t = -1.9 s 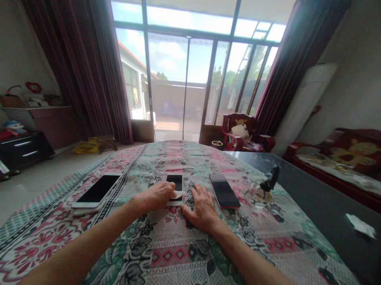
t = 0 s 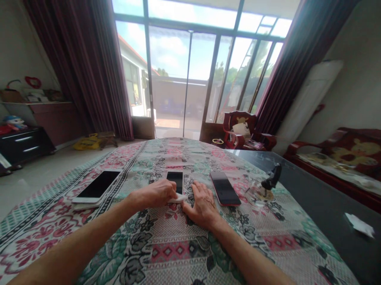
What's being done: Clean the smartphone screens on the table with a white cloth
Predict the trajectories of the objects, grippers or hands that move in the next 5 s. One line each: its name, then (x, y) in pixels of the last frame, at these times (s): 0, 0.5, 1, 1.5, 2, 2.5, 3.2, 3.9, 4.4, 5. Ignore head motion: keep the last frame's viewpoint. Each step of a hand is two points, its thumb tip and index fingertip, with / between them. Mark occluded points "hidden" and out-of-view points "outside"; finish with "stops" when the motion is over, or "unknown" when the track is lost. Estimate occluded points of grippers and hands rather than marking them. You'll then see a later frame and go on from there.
white cleaning cloth: (179, 198) (178, 200) (175, 203) (168, 202) (174, 195) (173, 184) (171, 173) (175, 175) (172, 170) (175, 174)
left hand: (174, 199)/(171, 205) (170, 199)/(167, 207) (167, 200)/(162, 208) (158, 199)/(160, 209) (168, 197)/(167, 202) (168, 188)/(167, 192) (167, 178)/(171, 179) (170, 177)/(173, 181) (171, 173)/(172, 177) (167, 178)/(169, 181)

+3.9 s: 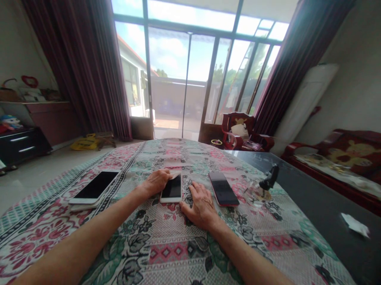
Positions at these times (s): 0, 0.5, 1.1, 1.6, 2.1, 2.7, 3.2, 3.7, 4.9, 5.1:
white cleaning cloth: (174, 175) (171, 170) (174, 174) (171, 170) (184, 181) (172, 169) (187, 183) (172, 169) (174, 173) (175, 178)
left hand: (169, 178)/(172, 182) (169, 173)/(171, 178) (166, 179)/(168, 182) (169, 172)/(170, 177) (177, 184)/(180, 185) (169, 173)/(171, 176) (180, 185)/(183, 187) (168, 172)/(171, 174) (168, 177)/(173, 177) (169, 183)/(173, 184)

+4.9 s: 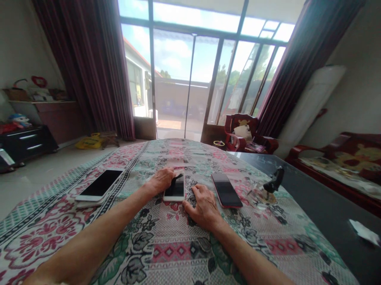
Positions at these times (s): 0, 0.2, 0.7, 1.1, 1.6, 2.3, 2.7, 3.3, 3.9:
white cleaning cloth: (177, 173) (178, 178) (170, 172) (180, 187) (170, 176) (177, 181) (170, 174) (176, 176) (183, 188)
left hand: (171, 177)/(176, 178) (172, 183)/(176, 184) (167, 176)/(169, 178) (173, 193)/(176, 193) (167, 180)/(169, 182) (172, 190)/(173, 190) (167, 179)/(168, 182) (170, 181)/(172, 184) (176, 193)/(179, 192)

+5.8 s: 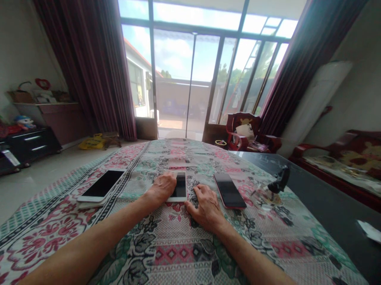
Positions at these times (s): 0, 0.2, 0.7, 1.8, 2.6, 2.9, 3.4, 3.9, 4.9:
white cleaning cloth: (175, 174) (181, 182) (181, 177) (182, 177) (182, 176) (187, 181) (185, 177) (188, 180) (190, 182)
left hand: (171, 181)/(173, 181) (178, 194)/(179, 190) (175, 182)/(180, 181) (176, 180)/(183, 180) (177, 180)/(178, 183) (179, 196)/(178, 195) (179, 181)/(183, 183) (182, 183)/(185, 185) (184, 186)/(184, 189)

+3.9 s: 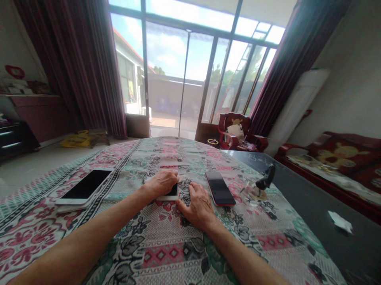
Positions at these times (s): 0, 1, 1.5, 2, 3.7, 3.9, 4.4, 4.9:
white cleaning cloth: (180, 178) (181, 180) (176, 174) (181, 180) (176, 175) (185, 183) (171, 170) (181, 181)
left hand: (173, 182)/(177, 184) (175, 185)/(176, 187) (171, 177)/(173, 180) (175, 183)/(177, 186) (172, 180)/(172, 183) (179, 192)/(180, 191) (166, 173)/(170, 176) (175, 188)/(175, 191)

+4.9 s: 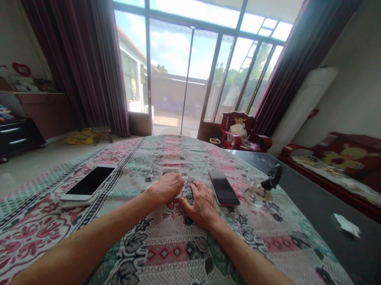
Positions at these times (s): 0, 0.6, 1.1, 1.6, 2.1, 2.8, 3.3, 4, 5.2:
white cleaning cloth: (184, 180) (177, 177) (178, 187) (177, 188) (182, 188) (183, 190) (183, 189) (177, 186) (182, 185)
left hand: (178, 187)/(178, 189) (172, 180)/(171, 185) (170, 186)/(168, 192) (168, 187)/(166, 193) (176, 188)/(174, 194) (175, 189)/(173, 195) (176, 189)/(175, 195) (169, 186)/(168, 192) (175, 186)/(173, 190)

